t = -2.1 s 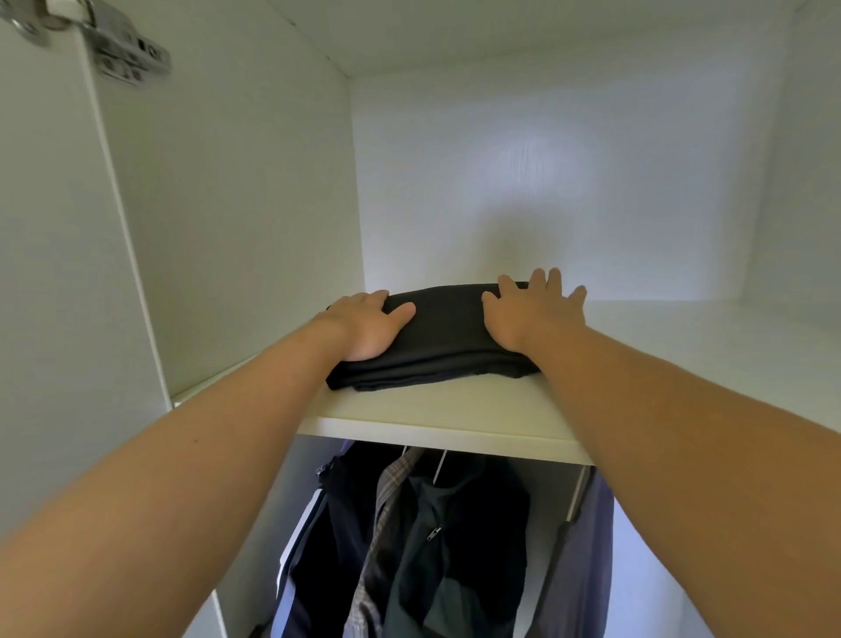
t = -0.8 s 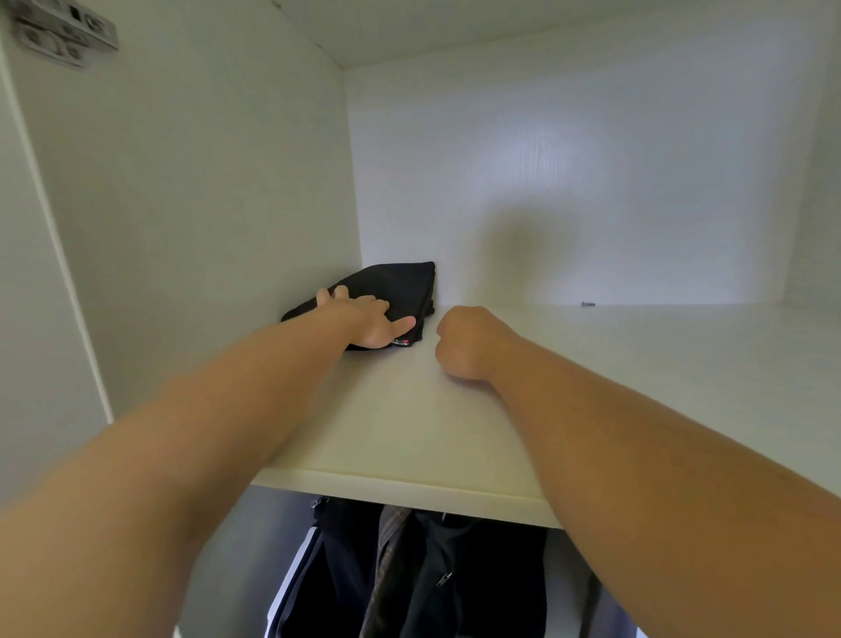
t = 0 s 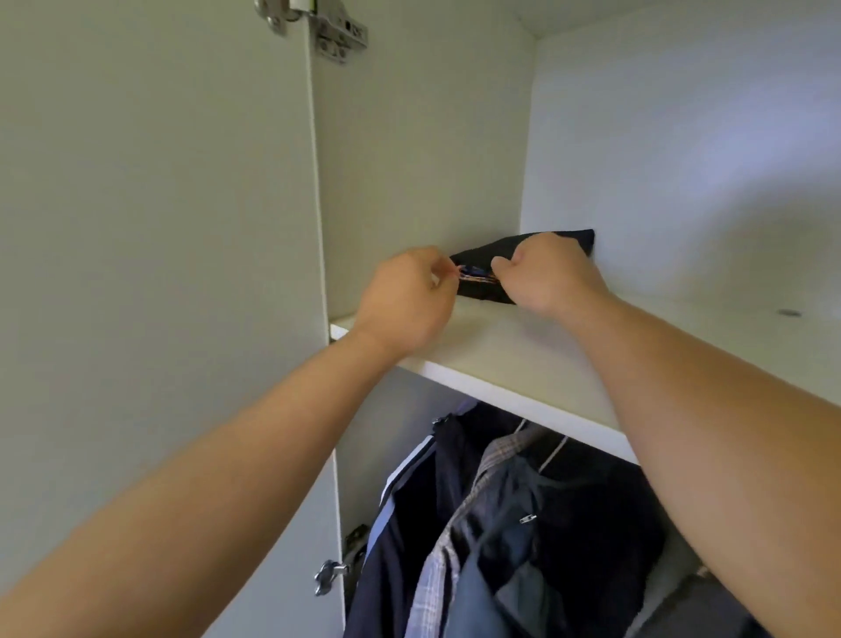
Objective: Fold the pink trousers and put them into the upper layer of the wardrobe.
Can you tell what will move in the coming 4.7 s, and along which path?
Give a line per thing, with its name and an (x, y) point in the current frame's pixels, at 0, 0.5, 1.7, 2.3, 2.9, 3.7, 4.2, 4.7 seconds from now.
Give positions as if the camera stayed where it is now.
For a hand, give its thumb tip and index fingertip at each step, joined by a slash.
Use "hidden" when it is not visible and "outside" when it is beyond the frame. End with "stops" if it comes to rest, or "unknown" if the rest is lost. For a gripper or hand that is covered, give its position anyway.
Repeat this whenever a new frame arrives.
left hand: (448, 274)/(456, 278) outside unknown
right hand: (501, 259)/(518, 286) outside unknown

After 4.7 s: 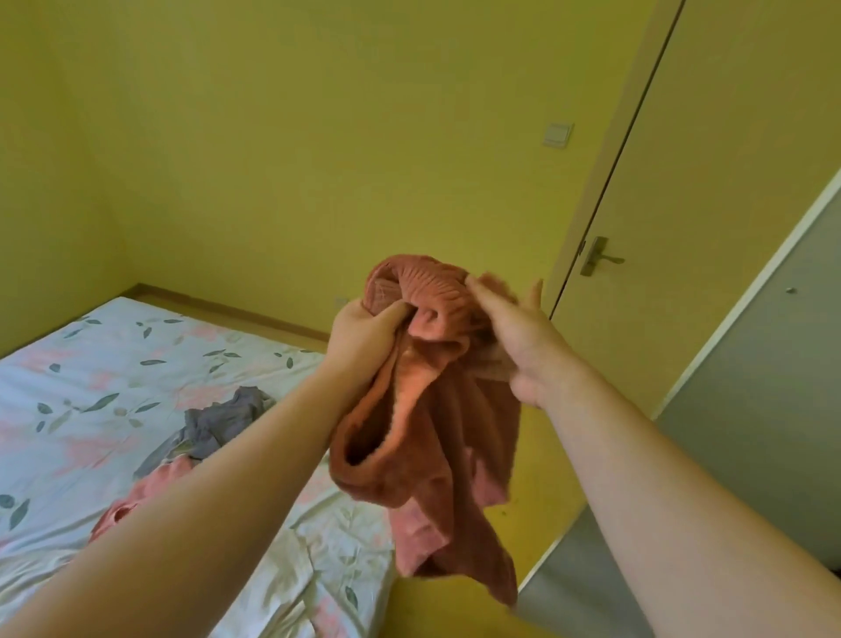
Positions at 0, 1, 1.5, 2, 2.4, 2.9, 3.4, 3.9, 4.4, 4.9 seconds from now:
dusky pink fleece trousers: (431, 421) (489, 402) (528, 384) (530, 390) (527, 384) (555, 385) (564, 400) (575, 473) (600, 490) (600, 461)
left hand: (413, 308)/(415, 315) (359, 286)/(384, 292) (470, 264)/(440, 253) (488, 241)/(474, 243) (475, 238)/(453, 229) (513, 219)/(530, 208) (577, 240)/(596, 224) (570, 377)/(569, 365) (601, 387)/(592, 364) (625, 364)/(616, 336)
right hand: (456, 274)/(517, 282) (630, 293)/(605, 298) (703, 286)/(667, 292) (720, 291)/(670, 287) (641, 311)/(649, 274) (697, 287)/(688, 281) (702, 330)/(678, 331) (641, 432)/(684, 432) (692, 453)/(700, 444) (689, 416)/(733, 401)

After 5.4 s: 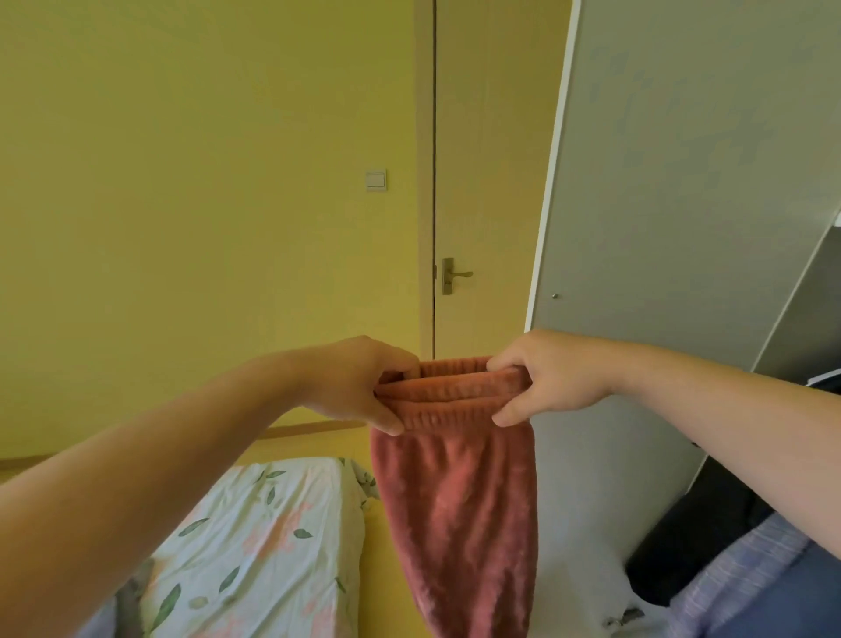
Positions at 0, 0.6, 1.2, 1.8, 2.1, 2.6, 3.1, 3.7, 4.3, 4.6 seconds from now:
dusky pink fleece trousers: (460, 493) (430, 489) (368, 482) (345, 346) (298, 274) (144, 443) outside outside outside outside
left hand: (396, 427)/(402, 395) (385, 382)/(386, 348) (313, 424)/(329, 409) (295, 257)/(292, 234) (243, 226)/(238, 196) (94, 474)/(120, 430) outside outside outside/(179, 635) (222, 577)/(233, 575)
right hand: (493, 417)/(513, 403) (477, 393)/(498, 382) (407, 416)/(399, 408) (355, 248)/(343, 228) (299, 221)/(293, 197) (186, 454)/(190, 431) outside outside outside (270, 595)/(276, 589)

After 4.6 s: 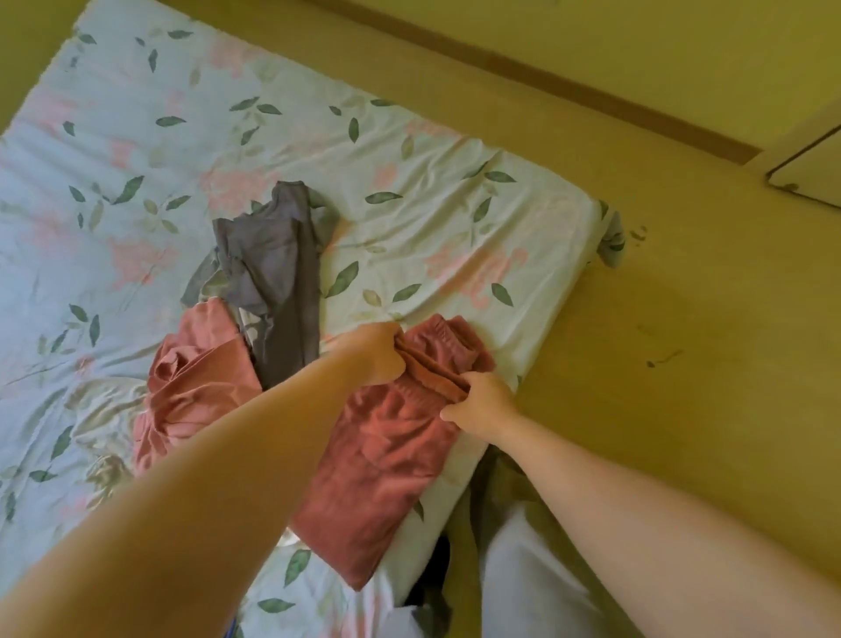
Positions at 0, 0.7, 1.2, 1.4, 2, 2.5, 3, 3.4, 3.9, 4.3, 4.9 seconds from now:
dusky pink fleece trousers: (381, 454) (409, 416) (418, 418) (412, 419) (407, 429) (441, 322) (408, 437) (367, 518) (401, 469) (410, 435) (425, 429)
left hand: (388, 360)/(403, 352) (427, 333)/(440, 326) (453, 329)/(452, 324) (457, 339)/(467, 319) (441, 347)/(456, 331) (404, 250)/(426, 206) (329, 498)/(346, 455) (286, 610)/(303, 582) (361, 480)/(363, 501) (394, 386)/(398, 371) (402, 383)/(418, 365)
right hand: (439, 411)/(448, 396) (464, 369)/(470, 367) (481, 366)/(487, 360) (479, 363)/(484, 350) (458, 376)/(473, 364) (457, 297)/(481, 238) (400, 524)/(394, 473) outside/(349, 591) (381, 560)/(400, 493) (427, 409)/(434, 371) (439, 401)/(449, 393)

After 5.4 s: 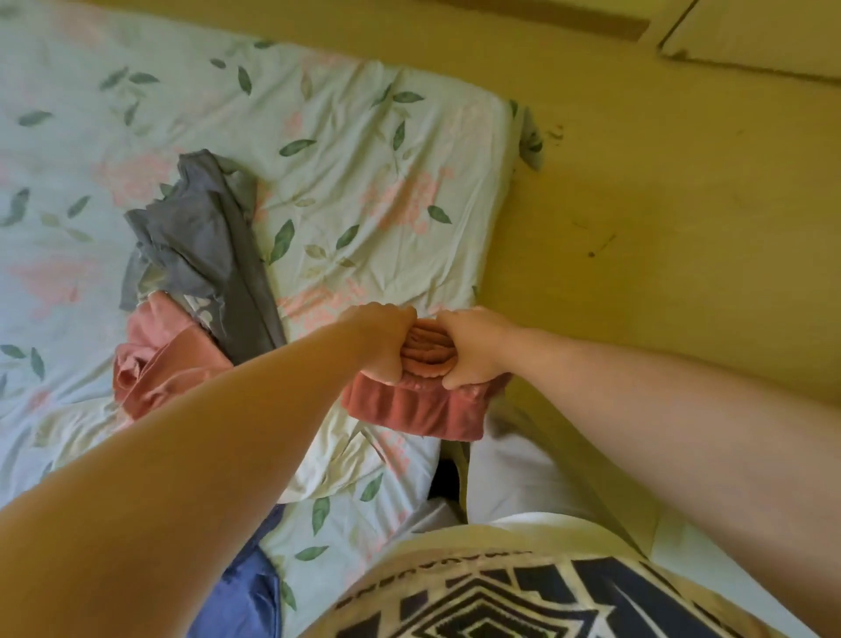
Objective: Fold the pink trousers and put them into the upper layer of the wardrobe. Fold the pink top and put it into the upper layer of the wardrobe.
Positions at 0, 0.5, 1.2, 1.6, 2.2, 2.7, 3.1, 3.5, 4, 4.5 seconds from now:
dusky pink fleece trousers: (420, 388) outside hidden hidden hidden hidden hidden hidden hidden hidden
left hand: (419, 396)/(402, 343) (607, 548)/(639, 468) unknown
right hand: (441, 386)/(443, 345) (661, 635)/(714, 583) unknown

